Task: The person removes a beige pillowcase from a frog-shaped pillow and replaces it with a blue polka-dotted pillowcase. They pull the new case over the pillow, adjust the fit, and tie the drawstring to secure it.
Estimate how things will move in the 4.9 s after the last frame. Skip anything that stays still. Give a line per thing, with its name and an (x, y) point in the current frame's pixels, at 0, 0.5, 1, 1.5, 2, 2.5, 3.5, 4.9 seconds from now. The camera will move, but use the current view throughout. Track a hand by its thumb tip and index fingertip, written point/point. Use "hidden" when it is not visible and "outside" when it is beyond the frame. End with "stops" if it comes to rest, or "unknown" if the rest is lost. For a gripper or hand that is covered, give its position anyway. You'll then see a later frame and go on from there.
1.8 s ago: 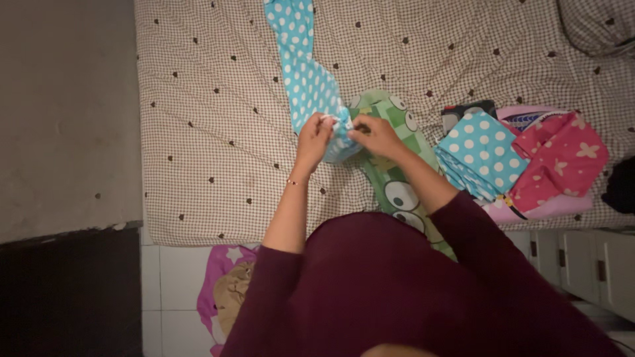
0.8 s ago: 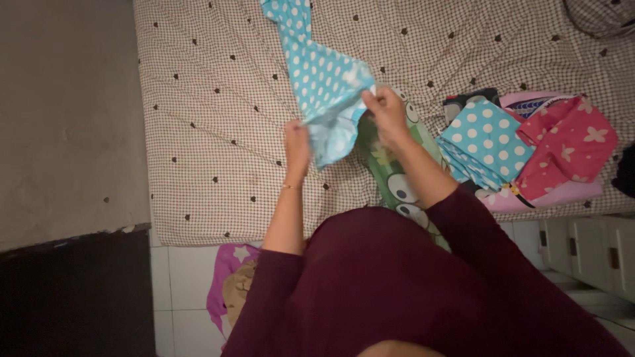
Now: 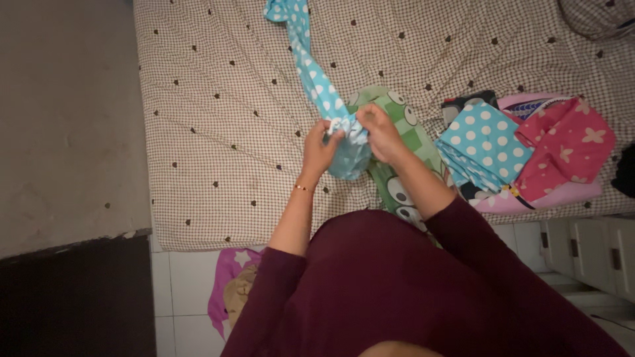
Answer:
blue polka-dot bolster pillowcase: (322, 94) (327, 84) (316, 46) (342, 58) (367, 81) (387, 69) (381, 75) (439, 62)
green frog-print bolster pillow: (397, 185) (397, 185) (392, 162) (410, 160) (420, 182) (430, 176) (423, 172) (459, 159)
left hand: (340, 132)/(332, 126) (318, 112)/(313, 110) (297, 76)/(290, 43) (373, 143)/(390, 101) (379, 159)/(397, 146) (383, 123)/(384, 115) (402, 145)/(403, 131) (404, 98)/(396, 87)
right hand: (360, 113)/(360, 114) (375, 94)/(379, 88) (379, 130)/(399, 100) (407, 159)/(405, 125) (398, 132)/(403, 121) (425, 128)/(431, 110) (429, 112)/(439, 106) (505, 102)/(517, 78)

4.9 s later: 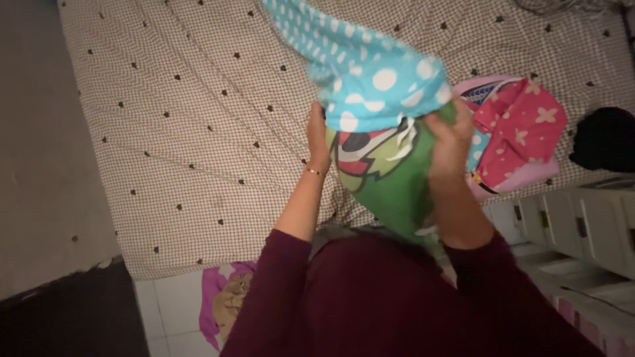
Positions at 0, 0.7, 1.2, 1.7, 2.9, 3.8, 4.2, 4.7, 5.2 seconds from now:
blue polka-dot bolster pillowcase: (362, 71) (312, 88) (306, 89) (312, 106) (309, 64) (328, 29) (330, 74) (281, 106) (291, 90)
green frog-print bolster pillow: (389, 178) (341, 184) (343, 185) (388, 182) (366, 161) (369, 138) (374, 160) (341, 183) (350, 182)
left hand: (337, 109)/(328, 97) (281, 153)/(284, 135) (306, 135)/(296, 118) (366, 165)/(366, 164) (314, 123)/(310, 116) (287, 70)/(275, 55) (339, 146)/(334, 141) (314, 130)/(308, 116) (324, 162)/(323, 148)
right hand: (429, 111)/(439, 84) (339, 105)/(352, 105) (333, 118)/(342, 110) (319, 150)/(315, 135) (348, 115)/(354, 91) (403, 66)/(387, 47) (396, 74)/(391, 81) (330, 137)/(332, 129) (332, 132)/(333, 118)

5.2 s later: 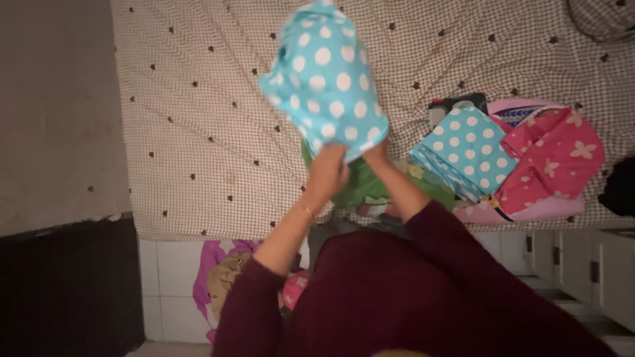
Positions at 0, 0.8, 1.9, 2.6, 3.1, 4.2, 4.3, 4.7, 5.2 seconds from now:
blue polka-dot bolster pillowcase: (325, 84) (305, 114) (331, 141) (370, 125) (291, 139) (202, 99) (197, 93) (259, 94) (281, 123)
green frog-print bolster pillow: (367, 186) (356, 180) (406, 62) (437, 35) (395, 82) (326, 209) (304, 221) (313, 191) (345, 195)
left hand: (346, 162)/(348, 148) (313, 178)/(321, 174) (404, 174)/(404, 151) (363, 108)/(360, 94) (345, 143)/(335, 143) (289, 128)/(292, 106) (301, 154)/(304, 138) (245, 160)/(242, 151) (290, 188)/(288, 177)
right hand: (358, 133)/(362, 120) (390, 195)/(395, 142) (432, 25)/outside (408, 100)/(424, 91) (336, 177)/(339, 171) (306, 171)/(313, 147) (307, 171)/(310, 152) (349, 170)/(349, 159) (391, 151)/(380, 140)

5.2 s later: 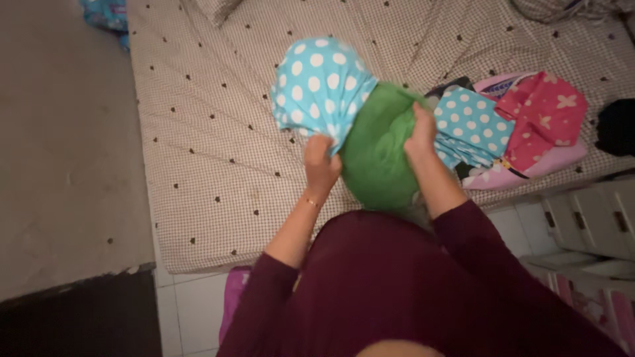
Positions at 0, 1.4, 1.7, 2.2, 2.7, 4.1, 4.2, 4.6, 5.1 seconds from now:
blue polka-dot bolster pillowcase: (319, 89) (350, 47) (361, 26) (326, 78) (348, 40) (265, 119) (263, 113) (272, 82) (318, 106)
green frog-print bolster pillow: (382, 149) (361, 139) (367, 128) (386, 128) (397, 107) (325, 132) (319, 130) (349, 131) (377, 180)
left hand: (331, 151)/(330, 137) (302, 98)/(299, 95) (323, 88)/(314, 70) (353, 117)/(343, 105) (342, 96)/(337, 84) (298, 146)/(287, 139) (287, 142)/(277, 142) (283, 137)/(300, 132) (313, 144)/(316, 136)
right hand: (414, 101)/(403, 97) (401, 82)/(402, 71) (423, 43)/(413, 33) (363, 141)/(380, 103) (395, 85)/(410, 71) (346, 121)/(361, 109) (335, 131)/(344, 114) (313, 159)/(294, 147) (351, 208)/(344, 201)

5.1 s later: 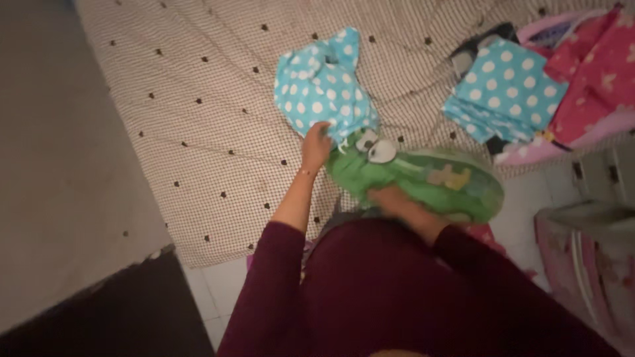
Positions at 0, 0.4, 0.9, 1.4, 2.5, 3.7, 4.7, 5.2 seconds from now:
blue polka-dot bolster pillowcase: (319, 89) (323, 89) (323, 87) (358, 73) (337, 141) (396, 113) (398, 149) (401, 177)
green frog-print bolster pillow: (397, 174) (406, 172) (400, 176) (371, 165) (407, 184) (399, 51) (403, 41) (403, 41)
left hand: (318, 137)/(321, 126) (335, 138)/(334, 134) (357, 136)/(355, 129) (325, 127)/(324, 122) (315, 152)/(319, 155) (312, 164)/(299, 154) (343, 176)/(349, 166) (321, 220)/(314, 212)
right hand: (370, 206)/(361, 198) (349, 161)/(362, 129) (351, 150)/(356, 138) (359, 116)/(368, 95) (399, 216)/(402, 170) (364, 147)/(359, 120) (403, 189)/(405, 179) (429, 197)/(432, 188)

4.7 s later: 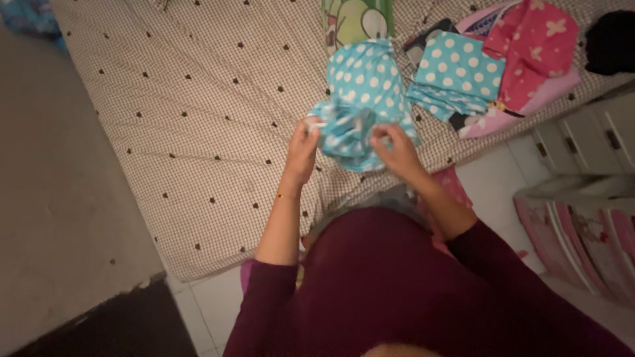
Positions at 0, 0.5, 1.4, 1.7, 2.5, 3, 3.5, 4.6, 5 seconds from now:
blue polka-dot bolster pillowcase: (362, 104) (368, 129) (398, 142) (395, 127) (384, 103) (378, 91) (368, 90) (385, 66) (377, 81)
left hand: (316, 132)/(321, 124) (301, 178)/(294, 169) (401, 207)/(394, 187) (378, 163)/(377, 156) (370, 145)/(368, 142) (367, 133)/(362, 130) (364, 138)/(355, 133) (372, 106)/(365, 87) (391, 124)/(390, 121)
right hand: (373, 142)/(374, 135) (398, 149)/(400, 141) (436, 179)/(430, 168) (424, 173)/(426, 157) (412, 147)/(414, 128) (405, 121)/(407, 108) (403, 109)/(399, 104) (396, 67)/(387, 63) (389, 78)/(380, 75)

